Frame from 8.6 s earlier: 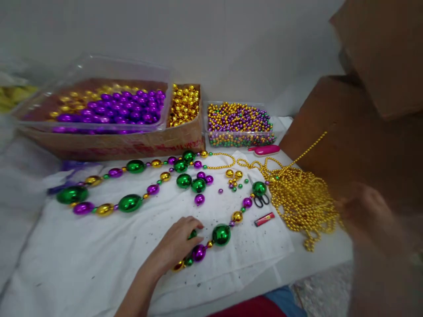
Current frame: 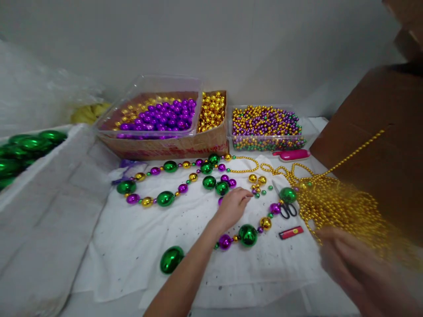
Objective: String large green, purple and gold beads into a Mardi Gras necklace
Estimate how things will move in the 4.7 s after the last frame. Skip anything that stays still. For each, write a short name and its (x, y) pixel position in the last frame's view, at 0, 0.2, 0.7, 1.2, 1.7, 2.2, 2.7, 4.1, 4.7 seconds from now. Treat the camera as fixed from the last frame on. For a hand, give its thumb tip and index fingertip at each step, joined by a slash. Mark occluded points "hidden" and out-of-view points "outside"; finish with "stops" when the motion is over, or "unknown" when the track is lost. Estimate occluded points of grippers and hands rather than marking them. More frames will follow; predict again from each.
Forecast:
long beading needle: hidden hidden hidden hidden hidden (268, 222) (277, 215) (272, 223) (278, 218)
small gold bead: (255, 188) (256, 187) (259, 187) (243, 194) (241, 196) (242, 198) (282, 223) (279, 233) (284, 232)
large green bead: (222, 188) (222, 188) (222, 188) (222, 188) (222, 188) (222, 188) (222, 188) (227, 196) (239, 211)
left hand: (247, 198)/(252, 197) (259, 188)/(264, 188) (259, 187)/(262, 185) (241, 194)/(245, 190) (240, 196)/(245, 193) (241, 197)/(245, 194) (251, 204)/(253, 203) (222, 188)/(230, 190) (242, 192)/(242, 188)
right hand: (325, 238)/(309, 227) (301, 228)/(288, 220) (298, 228)/(288, 224) (299, 244)/(289, 236) (295, 243)/(286, 235) (292, 243)/(284, 236) (286, 233)/(284, 237) (283, 242)/(282, 242) (288, 241)/(286, 240)

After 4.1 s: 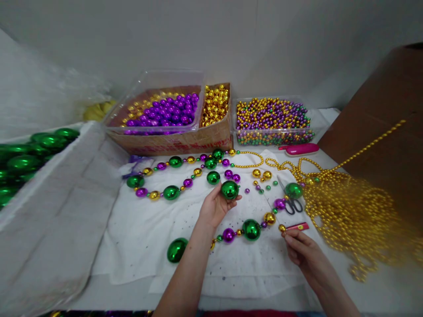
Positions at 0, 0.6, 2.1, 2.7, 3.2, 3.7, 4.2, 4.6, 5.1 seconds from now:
long beading needle: (276, 217) (282, 214) (273, 216) (259, 229) (259, 228) (265, 227) (274, 203) (279, 204) (273, 208)
small gold bead: (282, 228) (287, 227) (284, 228) (274, 248) (273, 246) (271, 238) (288, 232) (292, 232) (289, 236)
large green bead: (229, 190) (241, 207) stops
medium purple bead: (236, 179) hidden (228, 196) (233, 197) (238, 202) (255, 214) (282, 220) (286, 219) (281, 223)
small green bead: (261, 191) (261, 191) (261, 191) (261, 191) (261, 191) (261, 191) (261, 191) (269, 187) (262, 185)
left hand: (225, 183)/(233, 185) (245, 187)/(246, 183) (222, 197)/(228, 189) (228, 197)/(232, 195) (234, 202)/(238, 195) (252, 215)/(256, 204) (259, 189)/(263, 189) (263, 194)/(270, 194) (260, 186)/(265, 182)
right hand: (286, 237)/(285, 237) (291, 236)/(290, 235) (290, 237)/(288, 239) (278, 255)/(279, 261) (278, 254)/(278, 259) (276, 247)/(274, 250) (293, 240)/(289, 242) (297, 240)/(293, 242) (295, 244)/(290, 247)

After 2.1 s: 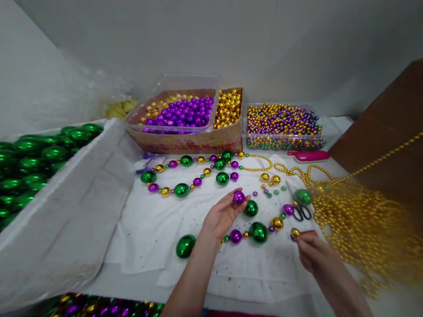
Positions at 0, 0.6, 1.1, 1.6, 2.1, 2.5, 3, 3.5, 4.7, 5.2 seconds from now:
long beading needle: (283, 220) (268, 232) (269, 231) (275, 230) (284, 207) (289, 209) (282, 212) (283, 212) (276, 207) (275, 210)
small gold bead: (295, 233) (284, 252) (283, 251) (281, 242) (297, 238) (301, 238) (297, 242) (299, 241) (293, 240) (292, 242)
medium purple bead: (239, 197) (243, 198) (248, 203) (266, 216) (293, 225) (297, 225) (291, 229) (293, 228) (288, 227) (286, 230)
small green bead: (269, 195) (269, 195) (269, 195) (269, 195) (269, 195) (278, 191) (273, 189) (271, 191) (280, 213) (278, 216)
medium gold bead: (265, 178) (265, 178) (265, 178) (265, 178) (265, 178) (265, 178) (265, 178) (265, 178) (262, 185) (262, 187)
left hand: (233, 197)/(239, 190) (238, 198)/(243, 196) (245, 203)/(249, 196) (264, 217)/(267, 207) (269, 192)/(272, 193) (272, 198)/(279, 198) (271, 189)/(275, 186) (272, 191)/(274, 185) (262, 177)/(265, 183) (258, 180)/(266, 186)
right hand: (301, 243)/(298, 244) (288, 260)/(288, 266) (288, 259)/(287, 264) (286, 251)/(283, 254) (303, 246)/(299, 248) (307, 246)/(303, 248) (305, 250)/(299, 253) (306, 250)/(301, 254) (300, 248)/(295, 253) (299, 251)/(295, 256)

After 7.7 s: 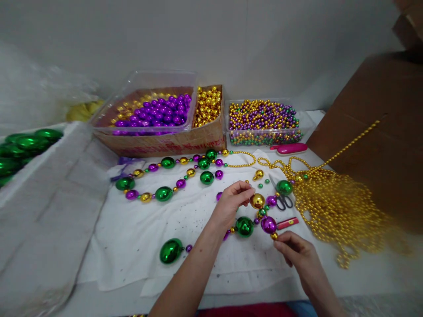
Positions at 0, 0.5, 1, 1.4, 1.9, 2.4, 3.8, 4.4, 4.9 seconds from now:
long beading needle: (261, 208) (268, 221) (271, 214) (262, 207) (261, 208) (258, 206) (256, 208) (250, 217) (253, 218)
small gold bead: (274, 235) (267, 258) stops
large green bead: (233, 206) (233, 206) (233, 206) (233, 206) (233, 206) (233, 206) (235, 202) (228, 193) (234, 194)
medium purple bead: (268, 225) (269, 247) (278, 252) (277, 251) (277, 256) (277, 256) (266, 243) stops
small green bead: (262, 212) hidden hidden hidden hidden hidden (274, 237) hidden hidden
medium gold bead: (257, 202) (270, 237) (282, 237) hidden hidden hidden hidden hidden hidden
small purple bead: hidden (239, 190) (245, 187) (248, 185) (246, 185) (247, 187) hidden (281, 262) (277, 262)
left hand: (255, 190)/(253, 191) (267, 213)/(265, 216) (245, 189)/(244, 186) (247, 185)/(250, 184) (245, 185)/(249, 184) (246, 187)/(248, 184) (237, 197)/(237, 195) (221, 190)/(229, 190) (230, 196)/(230, 184)
right hand: (274, 242)/(276, 247) (277, 234)/(271, 219) (285, 221)/(278, 220) (276, 228)/(270, 220) (278, 234)/(270, 225) (277, 234)/(270, 226) (276, 234)/(269, 230) (275, 247)/(267, 240) (270, 245)/(265, 236)

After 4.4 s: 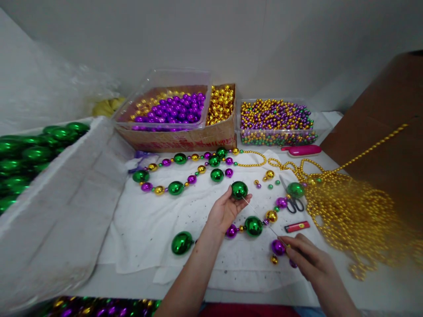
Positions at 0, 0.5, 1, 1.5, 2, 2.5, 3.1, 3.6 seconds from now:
long beading needle: (260, 216) (263, 218) (264, 221) (272, 222) (276, 204) (294, 212) (271, 214) (270, 213)
large green bead: (239, 191) (246, 192) (249, 198) (265, 210) (288, 251) (285, 254) (291, 269) (291, 269)
small purple bead: (293, 263) (288, 264) (284, 263) (282, 255) hidden hidden hidden hidden
left hand: (232, 187)/(240, 188) (242, 194)/(241, 182) (246, 200)/(245, 186) (262, 209)/(264, 199) (280, 204)/(292, 211) (259, 182)/(262, 181) (251, 183)/(254, 180) (250, 183)/(253, 180)
right hand: (286, 248)/(278, 240) (281, 245)/(275, 236) (278, 242)/(272, 234) (275, 233)/(276, 229) (285, 233)/(278, 230) (300, 226)/(288, 221) (287, 237)/(276, 229) (285, 236)/(276, 230)

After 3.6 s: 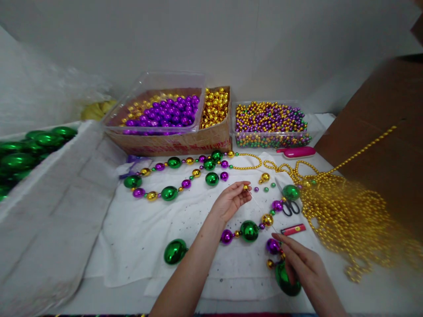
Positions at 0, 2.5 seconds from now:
left hand: (245, 187)/(248, 184) (232, 213)/(240, 218)

